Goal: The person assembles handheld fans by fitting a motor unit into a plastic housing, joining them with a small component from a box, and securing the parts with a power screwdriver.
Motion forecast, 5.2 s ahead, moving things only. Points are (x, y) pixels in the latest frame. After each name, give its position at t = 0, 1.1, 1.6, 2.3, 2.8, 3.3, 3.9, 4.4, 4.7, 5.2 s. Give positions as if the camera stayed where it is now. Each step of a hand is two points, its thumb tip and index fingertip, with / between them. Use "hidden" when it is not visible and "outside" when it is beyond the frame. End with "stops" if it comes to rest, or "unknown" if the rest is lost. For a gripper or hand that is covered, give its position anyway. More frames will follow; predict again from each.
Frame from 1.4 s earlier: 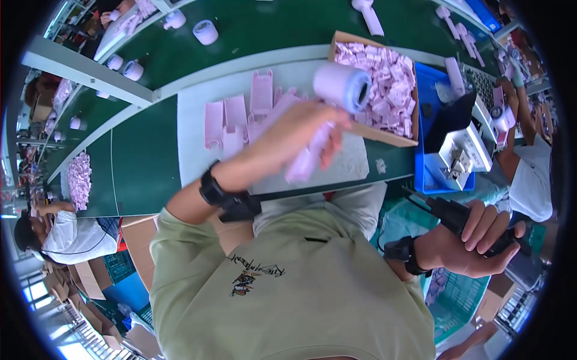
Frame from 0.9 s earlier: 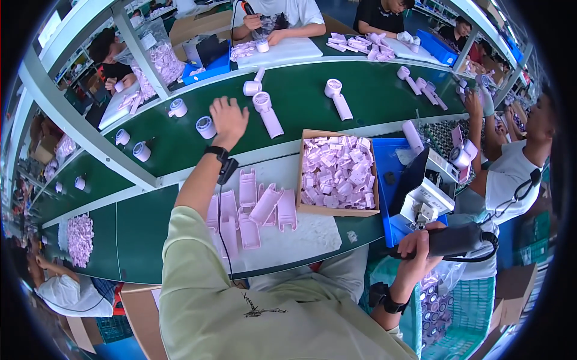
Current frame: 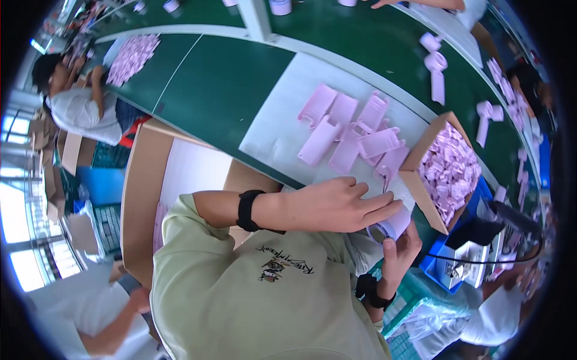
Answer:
round lilac fan motor unit: (391, 223) (406, 220) (412, 221) (379, 220) (385, 179) (376, 157) (389, 161) (392, 167) (373, 186) (363, 151)
pink plastic handle housing: (317, 104) (317, 104) (312, 147) (333, 225) (356, 222) (359, 210) (368, 220) (369, 223) (368, 233) (346, 210)
small pink plastic connector: hidden hidden hidden hidden hidden hidden (384, 205) (387, 203) (384, 199) (379, 194)
left hand: (365, 212)/(391, 203) (293, 101)/(307, 81) (328, 165)/(331, 159) (359, 235)/(356, 241) (338, 197)/(388, 210) (362, 207)/(387, 185) (375, 211)/(395, 197) (386, 205)/(403, 193) (382, 213)/(398, 202) (380, 179)/(387, 195)
right hand: (384, 242)/(397, 213) (408, 233)/(412, 215) (426, 232)/(421, 210) (389, 214)/(390, 203) (444, 170)/(442, 158) (452, 188)/(461, 171) (371, 219)/(391, 205) (386, 215)/(400, 205) (379, 226)/(372, 217) (496, 248)/(504, 265)

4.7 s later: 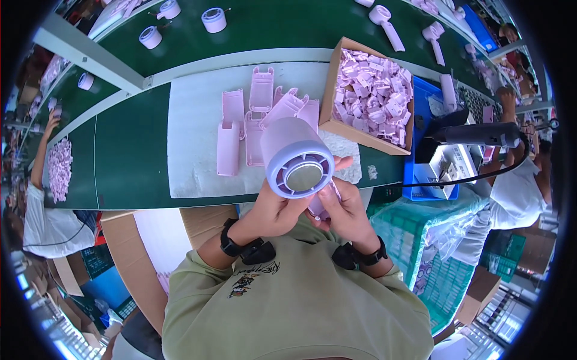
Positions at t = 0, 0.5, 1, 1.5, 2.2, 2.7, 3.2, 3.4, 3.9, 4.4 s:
black power screwdriver: (478, 135) (478, 135) (498, 216) (495, 226) (498, 226) (496, 233) (488, 244) (476, 247) (468, 237) (459, 235)
round lilac fan motor unit: (296, 157) (287, 130) (344, 157) (360, 167) (355, 167) (366, 168) (369, 170) (387, 166) (385, 163) (378, 154)
pink plastic handle housing: (321, 202) (297, 194) (317, 206) (332, 211) (328, 212) (337, 214) (341, 216) (360, 213) (359, 212) (356, 208)
small pink plastic connector: (306, 167) (297, 166) (330, 187) (346, 193) (343, 193) (352, 194) (356, 196) (375, 193) (373, 192) (367, 184)
left hand: (308, 184)/(324, 160) (285, 154)/(311, 159) (328, 172)/(344, 188) (349, 184)/(357, 194) (345, 185)/(351, 195) (354, 186)/(361, 197) (361, 186)/(365, 199) (375, 181)/(380, 197) (376, 178)/(381, 194) (370, 172)/(378, 186)
right hand: (317, 195)/(308, 189) (467, 135)/(488, 144) (488, 182)/(497, 182) (488, 193)/(501, 195) (492, 189)/(503, 190) (492, 200)/(503, 201) (487, 222)/(499, 218) (477, 230)/(495, 222) (456, 217)/(481, 208) (454, 219)/(474, 210)

